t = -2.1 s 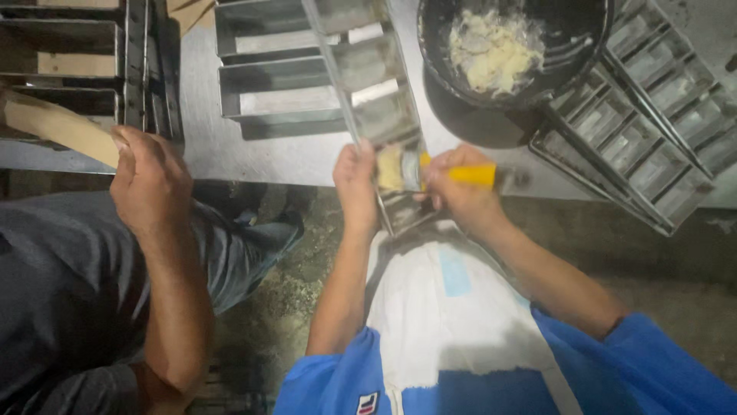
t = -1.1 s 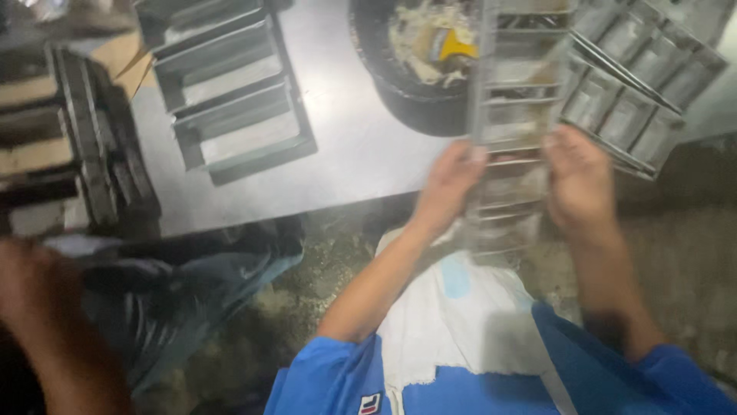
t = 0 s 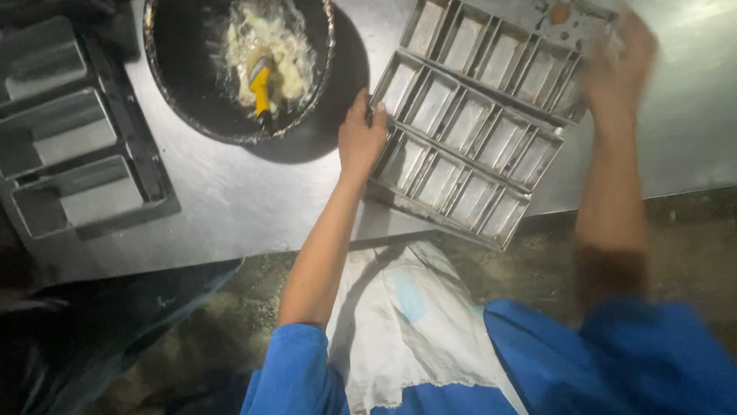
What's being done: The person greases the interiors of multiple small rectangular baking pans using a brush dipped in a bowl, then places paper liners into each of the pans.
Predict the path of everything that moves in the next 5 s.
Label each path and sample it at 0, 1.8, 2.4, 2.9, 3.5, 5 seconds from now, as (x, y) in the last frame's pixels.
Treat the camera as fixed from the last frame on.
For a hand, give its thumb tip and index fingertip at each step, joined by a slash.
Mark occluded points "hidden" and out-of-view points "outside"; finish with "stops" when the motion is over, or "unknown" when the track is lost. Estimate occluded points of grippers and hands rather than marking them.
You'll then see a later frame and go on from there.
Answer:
strip of five small metal pans: (501, 58) (537, 119) stops
strip of five small metal pans: (443, 184) (395, 160) stops
left hand: (382, 108)/(363, 94) (322, 218)/(303, 200) (296, 333)/(288, 332) (300, 332)/(294, 331) (292, 336)/(292, 324) (247, 247)/(245, 232)
right hand: (593, 47)/(603, 29) (345, 156)/(348, 133) (266, 171)/(274, 176) (270, 261)/(269, 260) (250, 274)/(253, 271) (254, 263)/(251, 259)

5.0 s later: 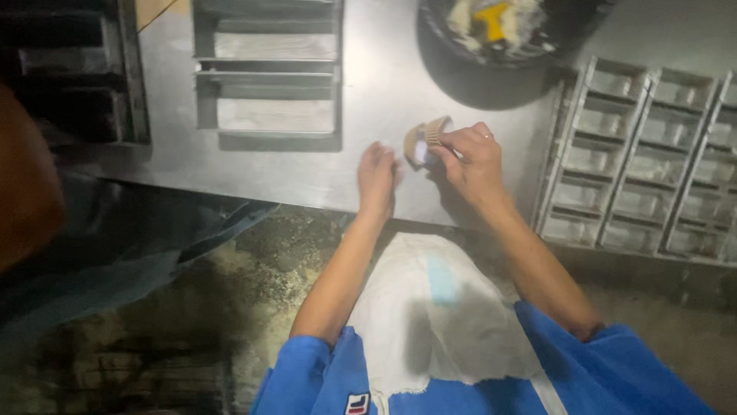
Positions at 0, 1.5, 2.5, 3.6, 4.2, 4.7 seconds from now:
brown paper cup liner: (419, 143) (385, 139) stops
brown paper cup liner: (438, 131) (415, 166) hidden hidden hidden (410, 157)
stack of white paper liners: (423, 151) (389, 145) stops
white paper liner: hidden (438, 172) (534, 110) (553, 77) stops
left hand: (390, 151)/(380, 141) (415, 161)/(411, 142) (439, 166)/(434, 144) (508, 103)/(529, 89) (510, 98)/(523, 82) (518, 100)/(520, 81)
right hand: (435, 149)/(438, 142) (440, 181)/(449, 175) (551, 133)/(551, 126) (560, 107)/(558, 93) (566, 103)/(564, 93) (559, 103)/(559, 97)

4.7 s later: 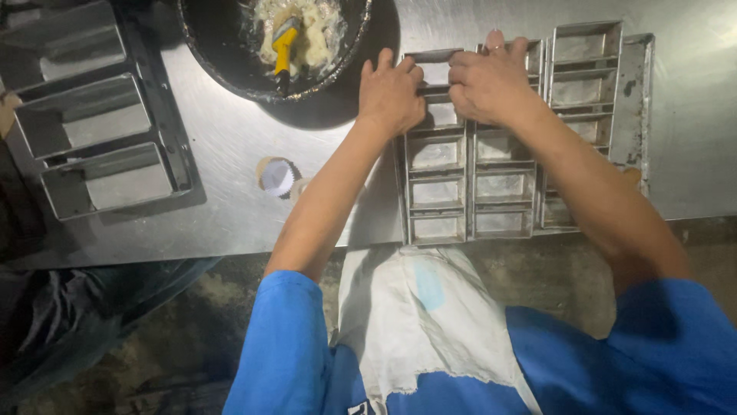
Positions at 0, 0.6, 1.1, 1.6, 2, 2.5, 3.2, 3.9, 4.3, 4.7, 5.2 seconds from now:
brown paper cup liner: (299, 189) (299, 189) (299, 189) (322, 233) (309, 212) (319, 201) (333, 187) stops
white paper liner: hidden hidden (341, 175) (380, 182) (353, 173) (471, 102) (455, 114) (455, 111) (452, 104) (457, 108) (462, 99)
left hand: (415, 98)/(415, 78) (339, 168)/(329, 130) (286, 251)/(274, 226) (338, 234)/(334, 211) (318, 205)/(314, 181) (327, 178)/(324, 162) (424, 138)/(444, 116) (423, 131)/(435, 114) (432, 125)/(445, 87) (424, 129)/(434, 116) (446, 101)/(446, 85)
right hand: (458, 92)/(460, 83) (468, 92)/(451, 67) (356, 190)/(360, 167) (388, 186)/(398, 187) (361, 178)/(372, 175) (483, 127)/(475, 114) (476, 139)/(464, 111) (474, 122)/(470, 100) (467, 120)/(460, 90) (479, 127)/(479, 113) (486, 101)/(471, 81)

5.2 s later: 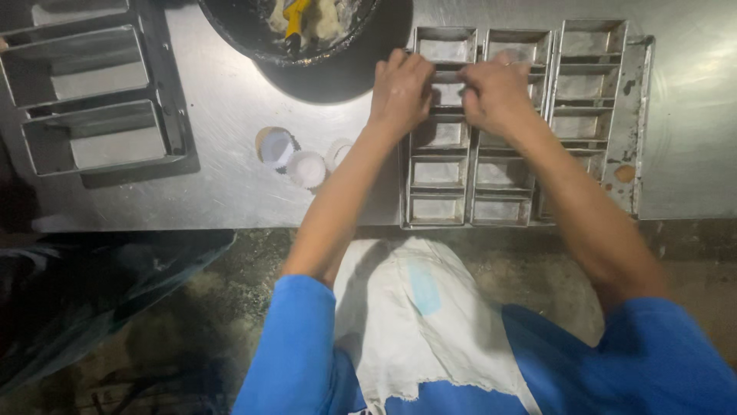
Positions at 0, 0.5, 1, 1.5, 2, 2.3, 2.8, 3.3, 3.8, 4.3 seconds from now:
white paper liner: (339, 154) (339, 154) (362, 169) (483, 117) (457, 124) (452, 124) (454, 120) (455, 124) (455, 136) (455, 136)
left hand: (431, 95)/(432, 79) (413, 74)/(420, 66) (246, 222)/(239, 209) (391, 184)/(396, 163) (425, 136)/(446, 126) (422, 133)/(434, 129) (418, 144)/(436, 123) (423, 141)/(438, 107) (351, 173)/(355, 151) (296, 237)/(295, 216)
right hand: (470, 97)/(457, 77) (462, 86)/(462, 66) (360, 184)/(351, 171) (493, 150)/(476, 134) (474, 150)/(461, 129) (471, 145)/(463, 128) (466, 142)/(467, 113) (468, 138)/(461, 114) (453, 135)/(444, 122) (338, 185)/(324, 173)

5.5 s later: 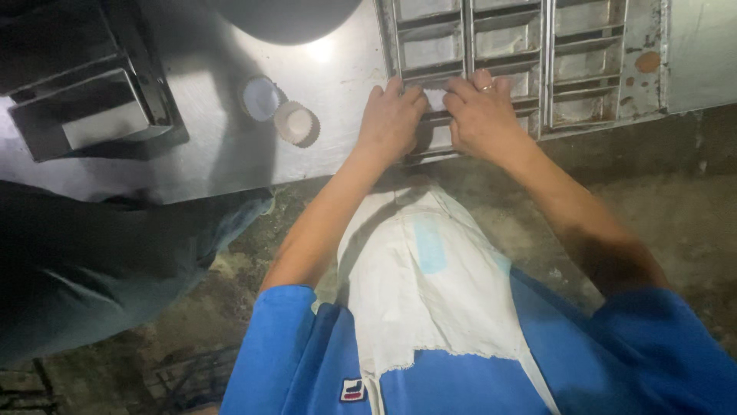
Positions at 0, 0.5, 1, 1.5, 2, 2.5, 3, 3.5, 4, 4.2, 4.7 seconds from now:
brown paper cup liner: (294, 121) (294, 121) (294, 121) (294, 121) (319, 126) (311, 125) stops
white paper liner: (435, 99) (436, 99) (435, 95) (437, 95) (468, 103) stops
white paper liner: hidden hidden hidden hidden (320, 128) (376, 109) (457, 134) (460, 141) (458, 139) (457, 142) (450, 137)
left hand: (407, 126)/(420, 111) (409, 127)/(419, 110) (404, 130)/(420, 104) (413, 129)/(426, 105) (360, 219)/(365, 195) (319, 175)/(320, 154) (432, 172)/(456, 143) (428, 160)/(444, 148) (426, 168)/(441, 146) (425, 164)/(438, 145) (431, 163)/(434, 144)
right hand: (459, 120)/(448, 101) (457, 123)/(448, 101) (465, 119)/(455, 99) (465, 110)/(450, 83) (347, 139)/(341, 132) (386, 113)/(380, 100) (483, 156)/(463, 142) (475, 157)/(467, 143) (472, 155)/(474, 136) (474, 157)/(481, 148) (467, 158)/(463, 141)

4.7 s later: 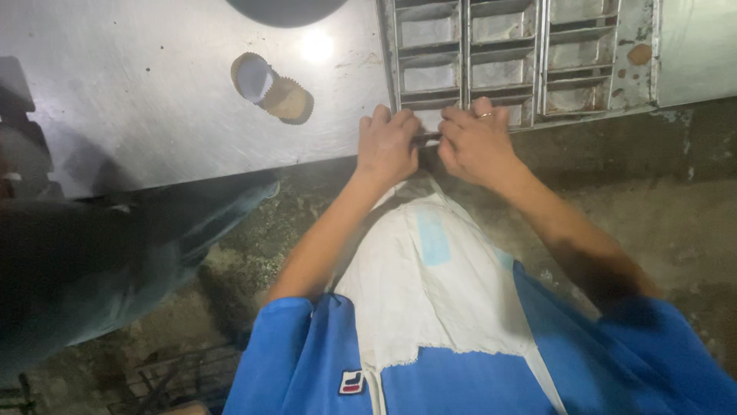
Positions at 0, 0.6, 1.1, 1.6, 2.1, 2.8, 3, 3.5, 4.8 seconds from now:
brown paper cup liner: (251, 75) (251, 75) (286, 85) (254, 70) stops
brown paper cup liner: (286, 99) (312, 102) outside stops
stack of white paper liners: (256, 78) (256, 78) (301, 95) (305, 82) (302, 111) (302, 111) (302, 111) (302, 111) (345, 58)
white paper liner: (428, 120) (457, 131) (457, 131) (457, 131) (457, 131) (457, 131) (457, 131) (457, 131) hidden
left hand: (412, 148)/(416, 130) (363, 197)/(370, 178) (291, 128)/(284, 108) (287, 117)/(277, 98) (287, 131)/(268, 115) outside outside outside (335, 183)/(335, 163)
right hand: (446, 143)/(443, 127) (345, 116)/(332, 108) (342, 97)/(324, 81) (325, 109)/(317, 94) (353, 70)/(349, 67) outside outside outside (358, 82)/(355, 80)

